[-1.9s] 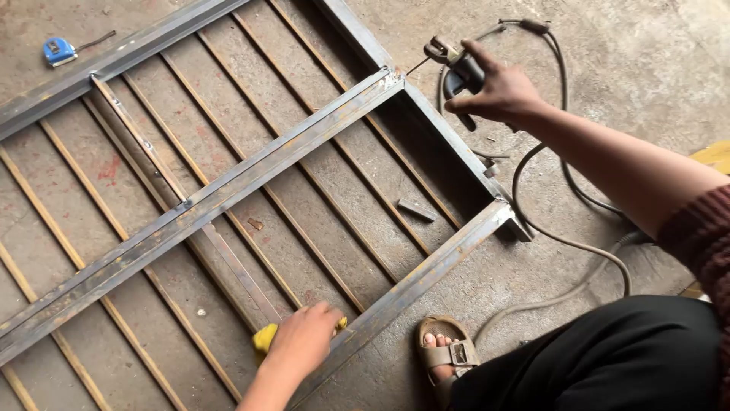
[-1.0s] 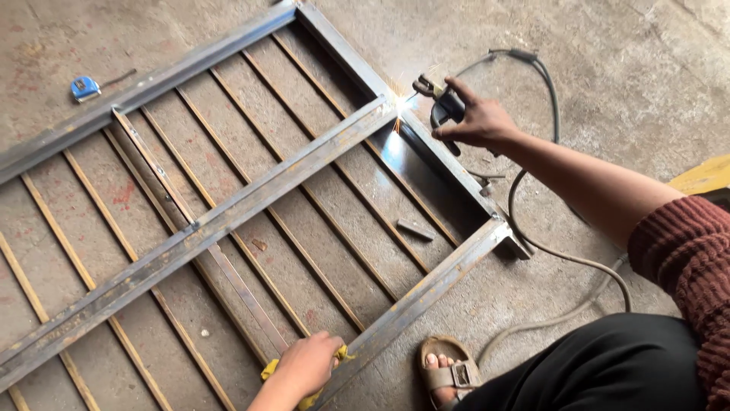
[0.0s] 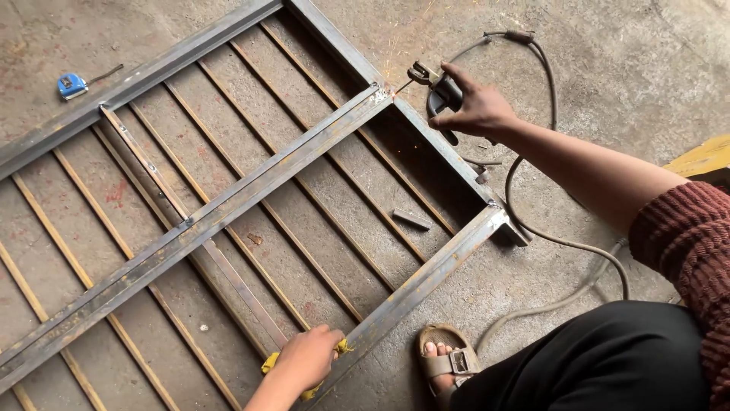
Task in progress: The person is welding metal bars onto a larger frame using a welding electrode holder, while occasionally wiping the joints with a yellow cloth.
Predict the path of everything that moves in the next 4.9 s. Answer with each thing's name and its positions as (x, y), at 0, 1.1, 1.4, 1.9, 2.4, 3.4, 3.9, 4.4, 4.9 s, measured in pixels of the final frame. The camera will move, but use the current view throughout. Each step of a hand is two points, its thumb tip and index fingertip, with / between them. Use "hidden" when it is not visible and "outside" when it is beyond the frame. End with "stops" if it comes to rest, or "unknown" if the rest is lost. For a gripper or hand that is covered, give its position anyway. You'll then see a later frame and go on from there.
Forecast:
yellow cloth: (287, 364) (290, 362) (288, 356) (289, 360) (288, 359) (285, 360) (284, 356) (417, 215) (446, 205)
left hand: (330, 353)/(339, 340) (329, 352)/(338, 338) (330, 348)/(336, 339) (330, 351)/(339, 337) (329, 350)/(337, 337) (326, 351)/(335, 337) (325, 351)/(334, 342) (422, 163)/(420, 156) (447, 160)/(449, 140)

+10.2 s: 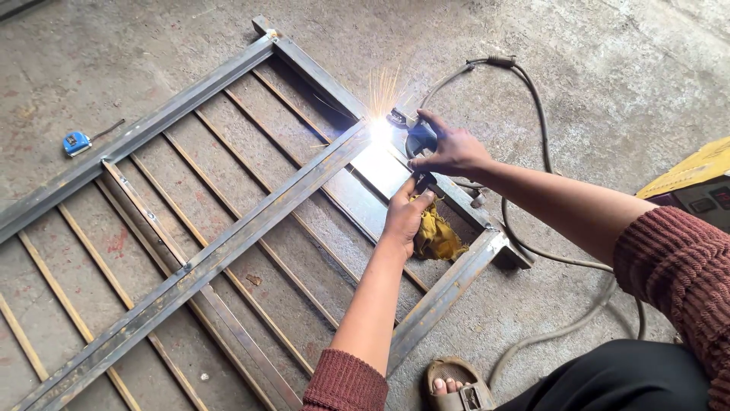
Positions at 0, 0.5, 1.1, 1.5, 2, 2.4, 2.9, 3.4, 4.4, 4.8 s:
black welding electrode holder: (419, 135) (417, 135) (419, 134) (421, 132) (421, 133) (420, 127) (418, 130) (434, 85) (235, 246) (231, 256)
yellow cloth: (436, 235) (434, 236) (436, 235) (438, 234) (437, 233) (437, 232) (437, 232) (439, 253) (298, 325) (305, 330)
left hand: (432, 194)/(432, 174) (431, 195)/(428, 173) (432, 194)/(430, 174) (433, 193)/(430, 172) (434, 193)/(430, 174) (432, 188)/(421, 171) (433, 192)/(430, 172) (440, 212)/(422, 181) (260, 284)/(263, 269) (276, 293)/(266, 278)
right hand: (413, 167)/(421, 109) (409, 169)/(421, 112) (411, 166)/(420, 110) (411, 166)/(424, 109) (411, 166)/(422, 108) (413, 163)/(425, 101) (411, 164)/(419, 107) (423, 126)/(440, 56) (256, 281)/(228, 209) (251, 296)/(219, 229)

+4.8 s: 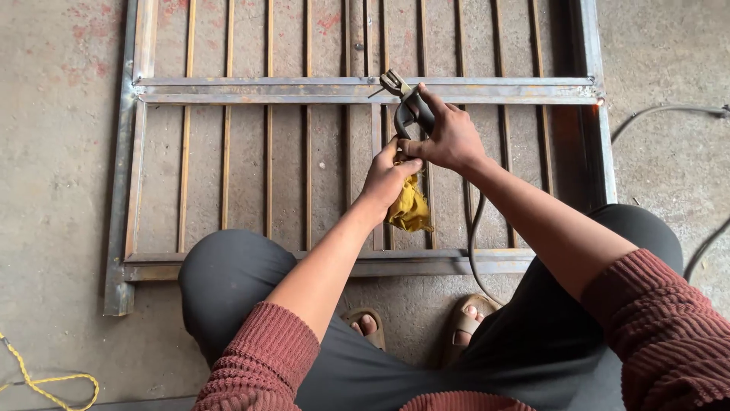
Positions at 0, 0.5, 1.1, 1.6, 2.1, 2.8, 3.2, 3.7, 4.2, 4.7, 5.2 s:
right hand: (401, 149)/(423, 79) (399, 149)/(423, 78) (401, 150)/(426, 80) (410, 140)/(435, 79) (406, 140)/(429, 80) (407, 145)/(434, 85) (408, 141)/(431, 80) (404, 141)/(432, 77) (406, 143)/(434, 82) (410, 145)/(435, 87) (409, 147)/(435, 88)

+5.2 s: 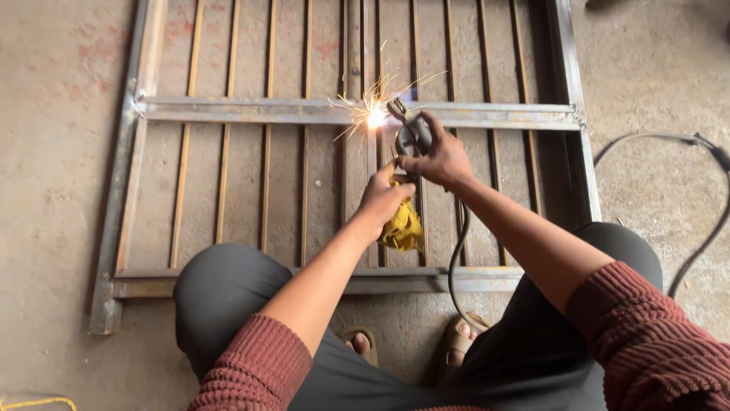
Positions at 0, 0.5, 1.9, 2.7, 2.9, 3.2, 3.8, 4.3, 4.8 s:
black welding electrode holder: (414, 131) (421, 124) (423, 249) (424, 251) (425, 255) (423, 252) (426, 256) (424, 244) (425, 245)
yellow cloth: (403, 226) (406, 230) (463, 357) (465, 358) (467, 358) (462, 356) (468, 360) (471, 349) (469, 346)
left hand: (413, 188)/(411, 165) (417, 191)/(414, 163) (458, 296)/(431, 294) (456, 297)/(420, 294) (459, 300)/(425, 298) (458, 299)/(443, 303) (456, 302)/(436, 303) (457, 292)/(431, 286) (458, 289)/(427, 286)
right hand: (400, 164)/(426, 111) (398, 165)/(432, 108) (433, 283)/(411, 225) (437, 282)/(409, 226) (437, 286)/(410, 227) (437, 285)/(412, 229) (440, 282)/(414, 231) (438, 277)/(414, 218) (442, 275)/(411, 219)

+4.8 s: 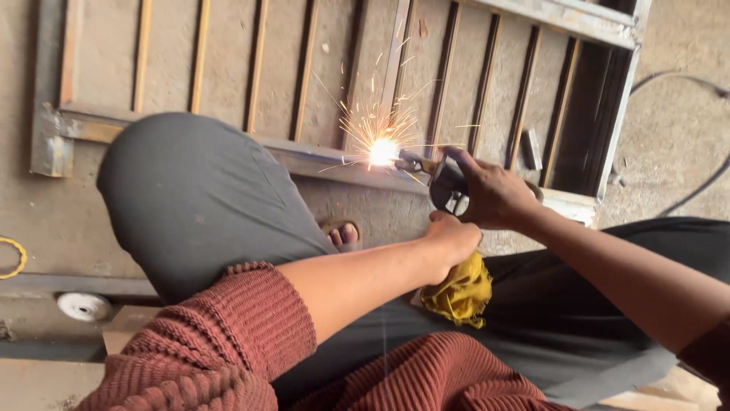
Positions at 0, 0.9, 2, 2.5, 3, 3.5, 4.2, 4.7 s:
black welding electrode holder: (448, 177) (464, 127) (87, 39) outside (192, 3) (336, 76) (323, 16) (316, 18)
yellow cloth: (459, 290) (467, 259) (134, 162) (173, 69) (202, 107) (336, 161) (358, 143) (348, 157)
left hand: (469, 235)/(431, 218) (480, 208)/(451, 175) (52, 43)/(85, 35) outside (188, 31)/(190, 33) (338, 111)/(326, 77) (327, 72)/(318, 52) (341, 101)/(301, 58)
right hand: (457, 217)/(445, 144) (446, 176)/(475, 90) (142, 158)/(125, 33) (194, 62)/outside (224, 97)/(245, 28) (376, 123)/(388, 116) (337, 76)/(352, 5) (338, 74)/(340, 5)

